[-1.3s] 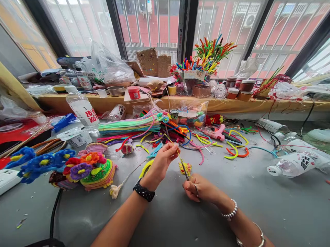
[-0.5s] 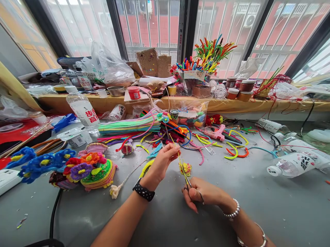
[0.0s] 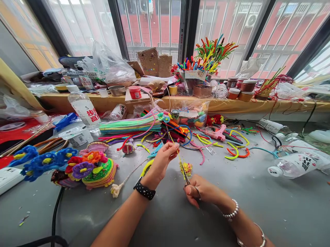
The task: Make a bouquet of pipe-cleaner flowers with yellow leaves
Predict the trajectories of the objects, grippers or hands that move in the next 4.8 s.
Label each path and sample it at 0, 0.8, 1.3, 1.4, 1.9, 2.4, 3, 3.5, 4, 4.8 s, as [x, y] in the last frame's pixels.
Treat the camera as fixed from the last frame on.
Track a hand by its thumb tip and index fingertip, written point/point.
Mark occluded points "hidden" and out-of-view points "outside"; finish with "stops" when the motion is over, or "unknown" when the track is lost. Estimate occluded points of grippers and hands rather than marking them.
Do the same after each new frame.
small metal scissors: [187, 180] [193, 172] [187, 179] stops
left hand: [179, 145]/[175, 151] [175, 142]/[175, 144] [177, 144]/[179, 144] [178, 144]/[179, 144] [181, 146]/[183, 146] [179, 145]/[181, 144] [179, 144]/[180, 144] [178, 145]/[180, 144] [176, 143]/[178, 143] [179, 145]/[181, 145]
right hand: [187, 188]/[197, 208] [185, 176]/[195, 201] [189, 188]/[188, 213] [188, 190]/[188, 215] [185, 190]/[191, 213] [182, 187]/[193, 209] [185, 185]/[193, 210] [183, 185]/[194, 209] [180, 185]/[194, 205] [186, 186]/[190, 212]

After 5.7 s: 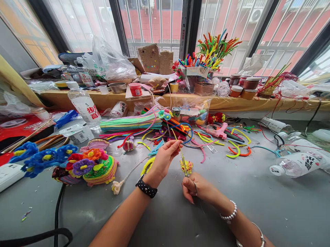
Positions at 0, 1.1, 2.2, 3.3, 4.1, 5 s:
small metal scissors: [187, 175] [188, 176] [213, 156] [206, 160] [205, 158] hidden
thin trimmed yellow pipe cleaner: [179, 147] [181, 146] [173, 151] [184, 154] [184, 154] [178, 146]
left hand: [180, 143]/[181, 142] [182, 143]/[184, 145] [176, 139]/[177, 141] [182, 158]/[181, 162] [182, 158]/[182, 161] [170, 147]/[168, 150]
right hand: [182, 180]/[192, 204] [183, 183]/[194, 205] [199, 157]/[200, 159] [205, 158]/[204, 154] [188, 168]/[186, 163] [189, 146]/[188, 147]

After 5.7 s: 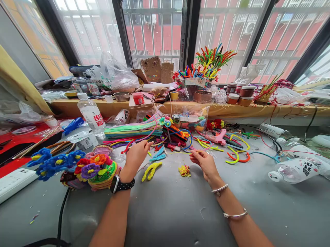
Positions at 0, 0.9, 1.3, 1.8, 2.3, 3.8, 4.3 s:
bunch of multicolored pipe-cleaner flowers: [166, 123] [166, 122] [166, 123] [170, 128] [175, 144] [182, 160] [177, 145]
left hand: [151, 143]/[149, 150] [171, 131]/[168, 132] [169, 129]/[167, 133] [164, 134]/[166, 135] [174, 150]/[174, 151] [181, 159]/[185, 157] [181, 155]/[186, 156]
right hand: [192, 151]/[192, 152] [195, 156]/[191, 156] [195, 156]/[191, 157] [195, 156]/[191, 156] [183, 159]/[182, 154] [182, 160]/[182, 160] [180, 162]/[177, 160]

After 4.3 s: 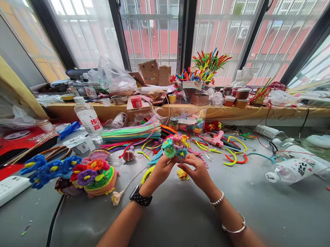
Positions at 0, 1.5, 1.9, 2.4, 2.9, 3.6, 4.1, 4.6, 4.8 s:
bunch of multicolored pipe-cleaner flowers: [175, 148] [203, 134] [207, 136] [202, 136] [199, 136] [195, 135] [187, 136] [180, 139] [179, 139]
yellow pipe-cleaner leaf: [160, 165] [160, 165] [155, 169] [154, 165] [156, 159] [162, 150] [175, 157] stops
left hand: [179, 158]/[185, 158] [158, 168]/[150, 168] [152, 168]/[151, 169] [154, 167]/[153, 166] [153, 160]/[153, 162] [165, 151]/[165, 146] [175, 156]/[176, 155] stops
right hand: [179, 165]/[176, 163] [192, 153]/[192, 156] [194, 153]/[190, 153] [190, 155]/[187, 154] [190, 155]/[187, 155] [187, 156]/[184, 157] [182, 159]/[181, 162] [180, 162]/[177, 165] [178, 163]/[175, 167]

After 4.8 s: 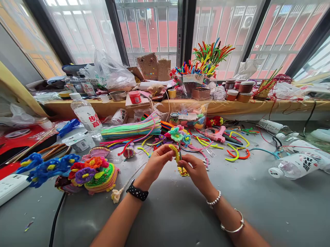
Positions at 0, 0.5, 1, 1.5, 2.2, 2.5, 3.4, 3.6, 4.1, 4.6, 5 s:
bunch of multicolored pipe-cleaner flowers: [179, 135] [180, 136] [178, 138] [176, 138] [190, 130] [188, 131] [173, 134] [173, 134] [172, 133] [175, 133] [186, 130]
yellow pipe-cleaner leaf: [176, 152] [177, 149] [176, 149] [177, 149] [188, 143] [186, 143] [169, 147] [167, 148] [169, 165] stops
yellow pipe-cleaner leaf: [145, 176] [145, 176] [145, 176] [145, 176] [154, 166] [155, 166] [148, 144] [147, 144] [159, 146] [169, 162] [181, 162]
left hand: [175, 152]/[176, 150] [181, 155]/[178, 152] [182, 155]/[180, 156] [182, 155]/[178, 157] [156, 155]/[150, 158] [157, 160]/[152, 158] [152, 142]/[150, 149] [152, 142]/[151, 144] [162, 147]/[162, 147] [176, 153]/[175, 158] [178, 157]/[176, 159]
right hand: [179, 160]/[176, 163] [179, 160]/[177, 162] [178, 161]/[177, 160] [178, 159]/[174, 164] [188, 152]/[186, 156] [186, 153]/[184, 158] [172, 156]/[170, 157] [172, 156]/[169, 159] [176, 152]/[171, 154] [179, 156]/[173, 155] [187, 151]/[182, 151]

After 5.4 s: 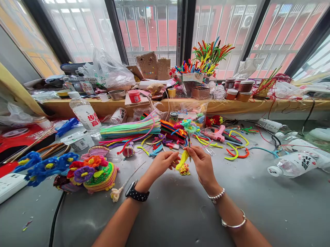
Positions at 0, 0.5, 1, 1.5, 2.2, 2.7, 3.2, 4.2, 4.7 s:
bunch of multicolored pipe-cleaner flowers: [188, 128] [184, 128] [186, 128] [185, 128] [180, 133] [181, 133] [180, 133] [183, 130] [177, 133]
yellow pipe-cleaner leaf: [182, 160] [179, 157] [171, 162] [171, 166] [178, 155] [180, 162] [179, 162] [181, 158] [180, 161]
left hand: [181, 153]/[181, 162] [184, 158]/[180, 163] [179, 161]/[182, 153] [181, 153]/[183, 160] [174, 147]/[176, 145] [176, 154]/[173, 151] [174, 156]/[173, 152] [172, 151]/[173, 150] [174, 157]/[180, 152]
right hand: [188, 149]/[184, 150] [187, 150]/[182, 151] [190, 149]/[185, 151] [188, 149]/[184, 150] [182, 156]/[177, 161] [184, 160]/[180, 165] [185, 161]/[183, 168] [185, 158]/[183, 164] [184, 159]/[180, 165]

